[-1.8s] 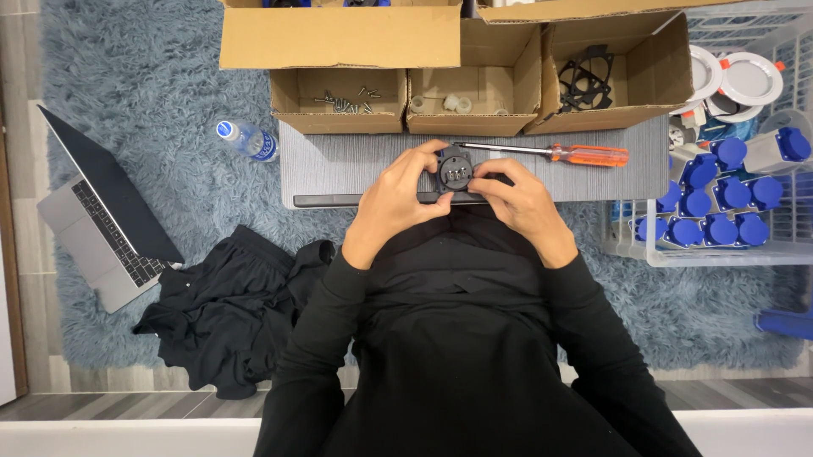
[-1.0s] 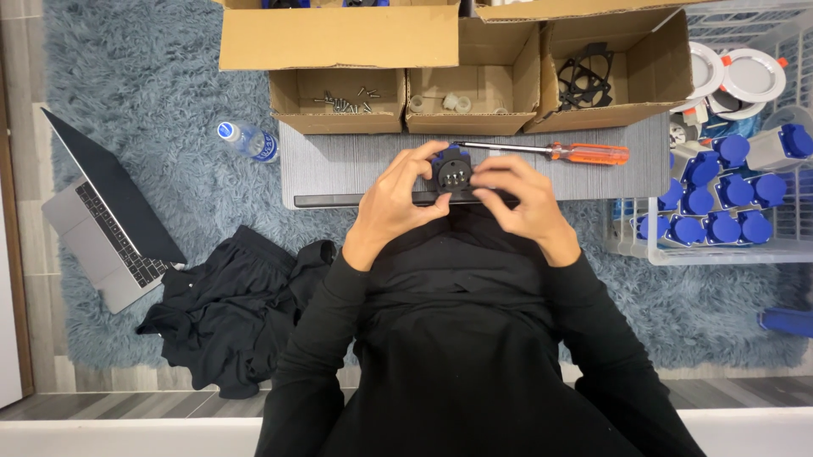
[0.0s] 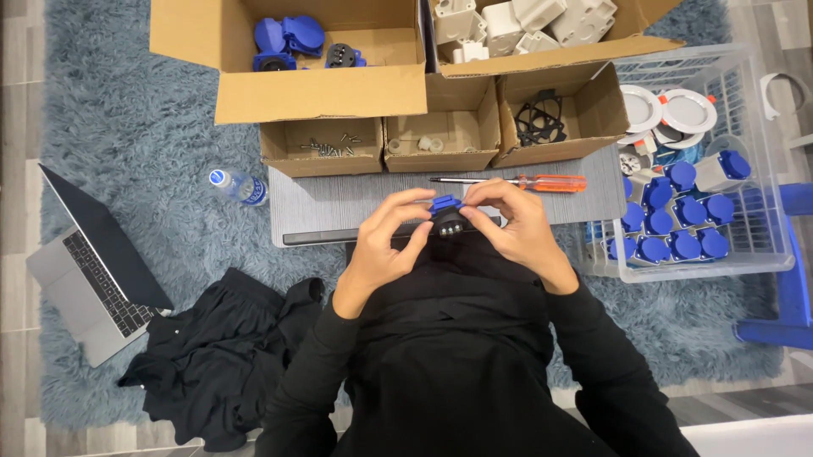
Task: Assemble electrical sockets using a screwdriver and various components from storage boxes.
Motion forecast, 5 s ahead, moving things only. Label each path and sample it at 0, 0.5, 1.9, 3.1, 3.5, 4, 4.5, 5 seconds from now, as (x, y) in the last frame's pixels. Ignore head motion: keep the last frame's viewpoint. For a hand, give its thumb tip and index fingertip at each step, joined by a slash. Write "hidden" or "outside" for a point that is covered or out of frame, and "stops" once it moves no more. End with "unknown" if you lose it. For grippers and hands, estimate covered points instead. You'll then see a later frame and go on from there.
blue socket front with flip lid: (446, 216) (431, 216) (404, 216) (416, 214) (420, 217) (418, 219) (421, 223) (419, 225)
white socket housing: hidden hidden (514, 86) (433, 213) (418, 196) stops
left hand: (432, 222)/(433, 214) (423, 226)/(422, 189) (420, 234)/(411, 186) (428, 248)/(424, 189) (431, 235)/(418, 179) (436, 234)/(413, 178) (437, 245)/(412, 180) (432, 241)/(406, 181)
right hand: (465, 208)/(469, 202) (450, 210)/(451, 206) (533, 117)/(545, 112) (418, 234)/(439, 198) (421, 236)/(442, 207) (431, 223)/(427, 184) (438, 227)/(437, 181) (429, 151)/(429, 150)

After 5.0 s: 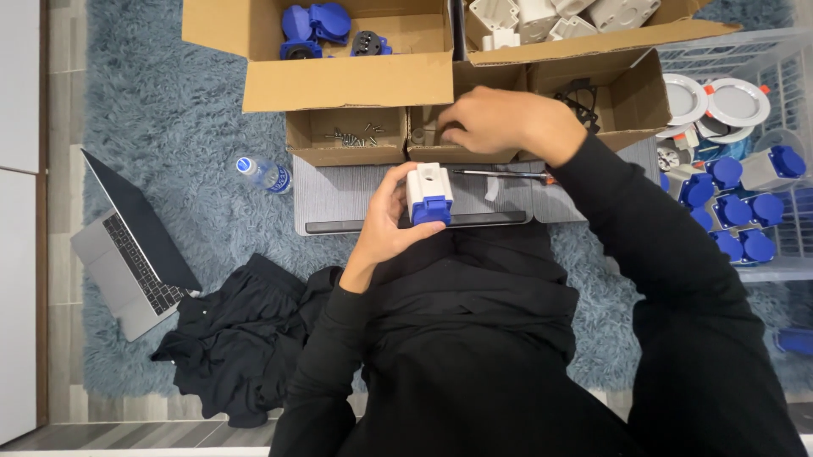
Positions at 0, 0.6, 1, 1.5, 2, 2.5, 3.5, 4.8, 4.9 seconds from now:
blue socket front with flip lid: (432, 212) (436, 212) (430, 209) (422, 203) (430, 205) (435, 212) (462, 261) (450, 190) (449, 190)
white socket housing: (428, 184) (432, 185) (430, 182) (427, 180) (430, 181) (434, 187) (461, 235) (448, 205) (448, 206)
small translucent white plug: hidden hidden (477, 109) (466, 180) (461, 187) (463, 188) hidden hidden hidden
orange-handled screwdriver: (540, 176) (540, 176) (540, 176) (540, 176) (540, 176) (540, 176) (540, 176) (466, 115) (443, 112)
left hand: (445, 229)/(421, 166) (449, 226)/(428, 166) (439, 222)/(417, 169) (425, 206)/(414, 165) (440, 217)/(421, 164) (448, 231)/(428, 166) (464, 262)/(464, 218) (448, 191)/(432, 180) (448, 192)/(433, 180)
right hand: (445, 136)/(446, 135) (459, 133)/(449, 132) (482, 122)/(473, 116) (467, 191)/(464, 175) (463, 193)/(458, 182) (462, 194)/(463, 184) (487, 195)/(493, 233) (504, 118)/(522, 85) (466, 117)/(471, 84)

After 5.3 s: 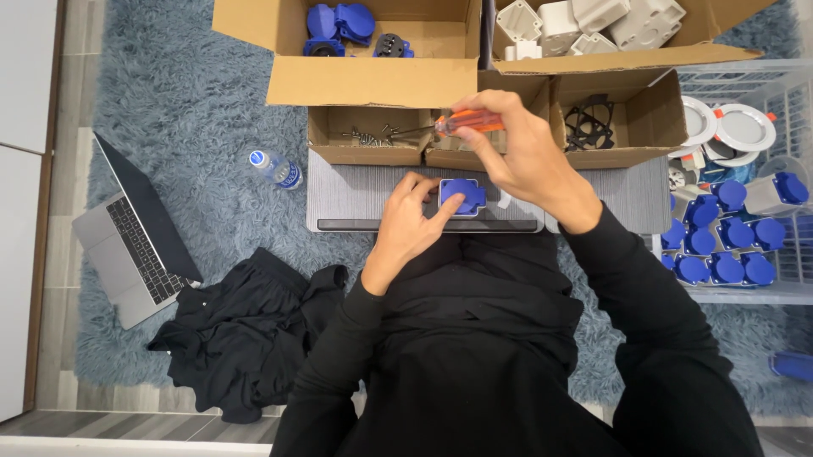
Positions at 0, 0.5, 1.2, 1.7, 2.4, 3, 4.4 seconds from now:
orange-handled screwdriver: (445, 124) (508, 117) (539, 129) (553, 136) (581, 142) (541, 172) (512, 176)
small metal screw: (389, 136) (402, 121) (394, 141) (399, 151) (443, 185) (476, 210) (473, 211)
left hand: (461, 198)/(442, 184) (429, 203)/(413, 177) (392, 151)/(388, 138) (395, 161)/(401, 147) (439, 192)/(447, 182) (483, 223)/(480, 182) (478, 218)/(479, 183)
right hand: (455, 130)/(466, 104) (548, 118)/(579, 94) (607, 126)/(644, 104) (626, 129)/(659, 106) (644, 122)/(725, 53) (564, 155)/(601, 99) (527, 185)/(538, 102)

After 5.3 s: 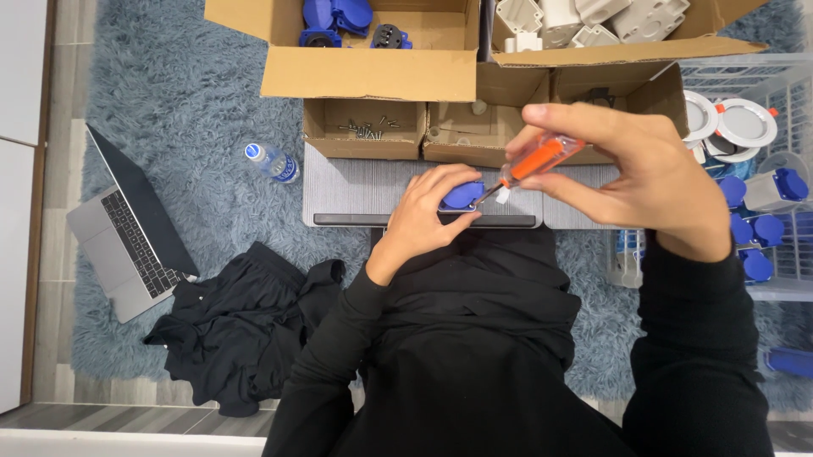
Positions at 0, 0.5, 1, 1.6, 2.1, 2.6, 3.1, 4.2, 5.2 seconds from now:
right hand: (527, 187)/(529, 113) (491, 189)/(532, 107) (513, 184)/(523, 106) (523, 177)/(519, 107) (498, 178)/(529, 112) (532, 181)/(507, 124) (491, 191)/(521, 139) (513, 187)/(499, 126) (497, 186)/(541, 122)

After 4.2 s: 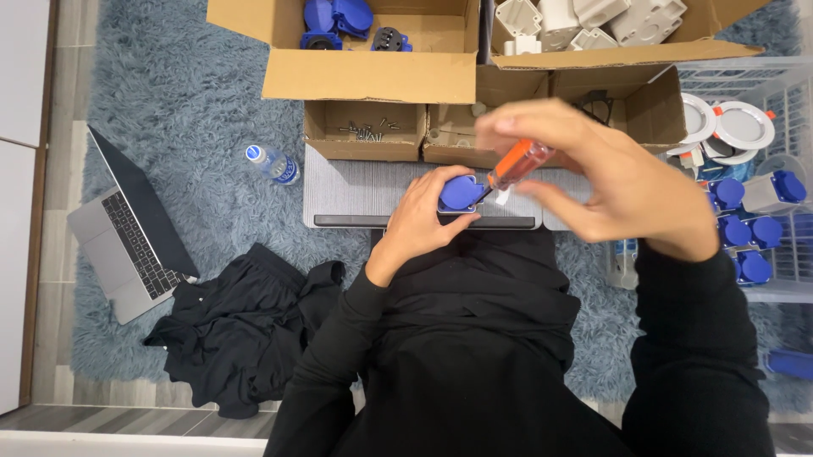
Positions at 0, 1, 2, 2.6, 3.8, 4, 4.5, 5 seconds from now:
orange-handled screwdriver: (498, 179) (509, 176) (431, 112) (507, 110) (539, 102) (544, 104) (582, 114) (536, 128)
small metal screw: hidden hidden (386, 122) (394, 117) (388, 114) (390, 119) (444, 168) (482, 180)
left hand: (478, 216)/(469, 174) (479, 216)/(468, 176) (481, 215)/(466, 170) (411, 173)/(397, 149) (387, 122)/(386, 112) (386, 127)/(385, 116) (442, 177)/(442, 163) (481, 217)/(472, 166)
right hand: (513, 189)/(499, 128) (497, 188)/(541, 124) (444, 125)/(455, 89) (534, 115)/(599, 90) (588, 108)/(658, 79) (596, 105)/(667, 77) (634, 91)/outside (549, 114)/(600, 41)

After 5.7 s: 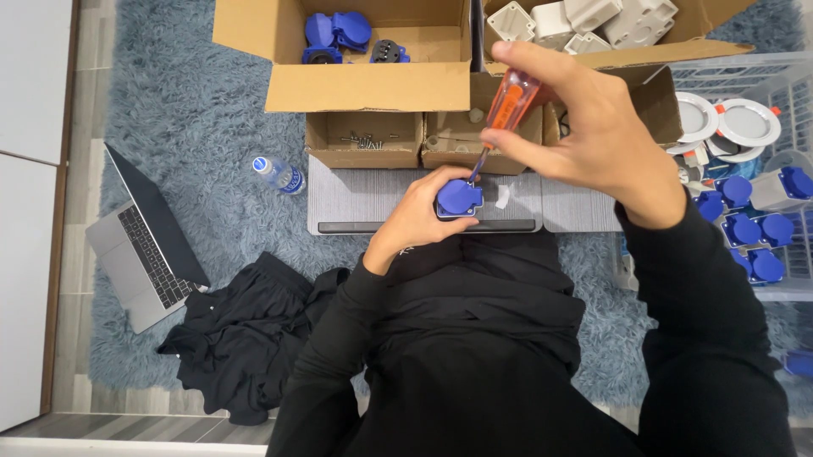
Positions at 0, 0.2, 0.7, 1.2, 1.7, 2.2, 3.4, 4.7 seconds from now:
orange-handled screwdriver: (492, 135) (494, 131) (487, 145) (492, 136) (484, 142) (492, 136) (486, 137) (484, 153)
right hand: (484, 135)/(504, 53) (472, 133)/(506, 49) (508, 136)/(474, 69) (465, 135)/(493, 66) (497, 138)/(474, 57) (458, 133)/(492, 67) (479, 137)/(461, 56) (482, 148)/(461, 77)

